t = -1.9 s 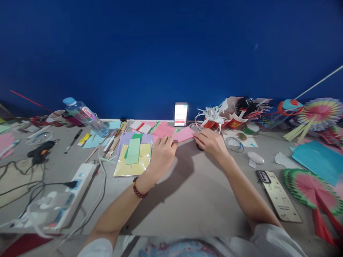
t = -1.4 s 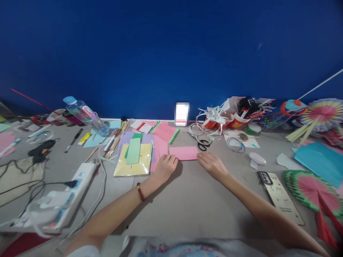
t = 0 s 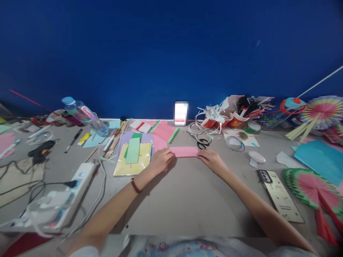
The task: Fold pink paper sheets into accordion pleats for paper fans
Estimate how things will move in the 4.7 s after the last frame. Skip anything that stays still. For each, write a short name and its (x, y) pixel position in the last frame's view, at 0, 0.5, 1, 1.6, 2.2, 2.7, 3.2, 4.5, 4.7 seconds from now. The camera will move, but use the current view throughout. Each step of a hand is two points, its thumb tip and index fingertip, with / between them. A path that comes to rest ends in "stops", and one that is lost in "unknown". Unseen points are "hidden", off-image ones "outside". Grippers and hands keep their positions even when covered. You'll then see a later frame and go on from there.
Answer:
left hand: (174, 157)/(175, 157) (174, 156)/(175, 157) (174, 156)/(174, 157) (167, 161)/(174, 158) (169, 160)/(172, 163) (178, 171)/(178, 157) (177, 171)/(178, 158) (180, 169)/(183, 157) (180, 165)/(182, 158)
right hand: (199, 156)/(196, 156) (199, 156)/(196, 157) (200, 157)/(197, 158) (200, 158)/(196, 158) (200, 159)/(196, 159) (196, 168)/(191, 158) (196, 168)/(191, 158) (192, 167)/(187, 157) (197, 161)/(191, 155)

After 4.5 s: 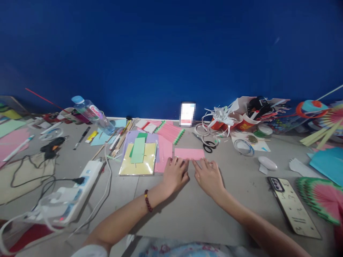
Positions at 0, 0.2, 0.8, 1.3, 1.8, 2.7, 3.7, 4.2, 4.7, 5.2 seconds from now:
pink paper sheet with green edges: (190, 153) (189, 153) (199, 154) (198, 155) (198, 156) (195, 163) (192, 166) (190, 167) (194, 164) (194, 161)
left hand: (186, 172)/(189, 159) (186, 167)/(188, 160) (198, 157)/(196, 157) (200, 149)/(203, 147) (197, 151)/(201, 148) (195, 152)/(198, 152) (200, 151)/(201, 154) (198, 150)/(201, 153) (201, 152)/(201, 153) (198, 150)/(199, 154)
right hand: (198, 170)/(193, 159) (204, 164)/(197, 158) (204, 155)/(200, 153) (203, 144)/(202, 141) (202, 148)/(198, 146) (199, 153)/(197, 146) (202, 143)/(202, 146) (198, 147)/(200, 146) (204, 143)/(207, 146) (203, 145)/(200, 143)

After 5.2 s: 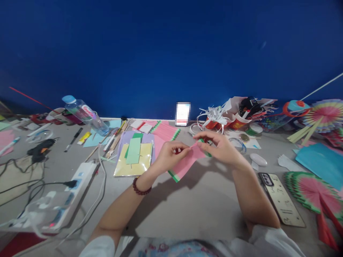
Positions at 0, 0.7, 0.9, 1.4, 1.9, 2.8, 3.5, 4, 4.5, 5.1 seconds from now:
pink paper sheet with green edges: (188, 159) (190, 155) (190, 155) (190, 155) (190, 154) (190, 155) (192, 155) (190, 153) (192, 153) (192, 154)
left hand: (192, 149)/(193, 152) (191, 149)/(192, 151) (190, 149)/(191, 152) (190, 150)/(190, 154) (188, 149)/(187, 152) (189, 152)/(187, 152) (185, 149)/(184, 152) (188, 150)/(186, 152) (187, 150)/(185, 143) (185, 148)/(184, 147)
right hand: (196, 144)/(194, 141) (200, 143)/(200, 145) (199, 144)/(200, 145) (192, 146)/(192, 149) (196, 146)/(197, 149) (197, 147)/(196, 152) (196, 147)/(197, 153) (192, 149)/(191, 151) stops

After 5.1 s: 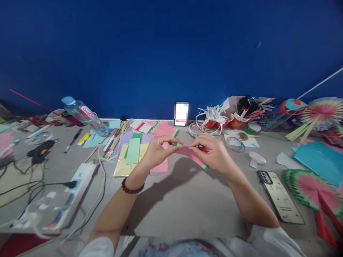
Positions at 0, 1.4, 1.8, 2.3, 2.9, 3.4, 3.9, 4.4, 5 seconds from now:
pink paper sheet with green edges: (190, 153) (185, 147) (186, 146) (172, 162) (180, 149) (185, 145) (183, 138) (183, 153) (184, 153)
left hand: (184, 146)/(183, 146) (183, 148)/(186, 148) (186, 149)/(185, 146) (185, 148)/(182, 135) (184, 148)/(182, 144) (177, 148)/(179, 148) (172, 142)/(173, 146) (174, 161)/(177, 164) (184, 175)/(182, 159)
right hand: (189, 146)/(189, 151) (187, 148)/(186, 147) (190, 145)/(190, 146) (192, 146)/(184, 140) (197, 144)/(191, 145) (202, 139)/(197, 140) (198, 142)/(194, 142) (199, 158)/(194, 157) (193, 169)/(190, 158)

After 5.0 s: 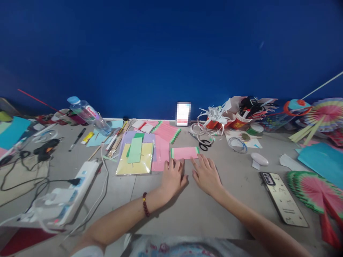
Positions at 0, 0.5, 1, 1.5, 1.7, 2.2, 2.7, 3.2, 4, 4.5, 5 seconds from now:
left hand: (186, 174)/(184, 159) (182, 172)/(183, 159) (181, 173)/(183, 159) (182, 168)/(184, 162) (188, 161)/(189, 161) (192, 157)/(192, 158) (192, 158)/(191, 159) (193, 170)/(193, 163) (187, 174)/(185, 161) (184, 169)/(185, 161) (179, 159)/(181, 159)
right hand: (194, 169)/(191, 158) (190, 171)/(187, 160) (190, 171)/(191, 160) (200, 164)/(195, 158) (203, 158)/(196, 156) (200, 158)/(197, 158) (200, 159)/(196, 159) (204, 167)/(197, 159) (200, 170)/(196, 159) (199, 171)/(194, 160) (198, 160)/(194, 159)

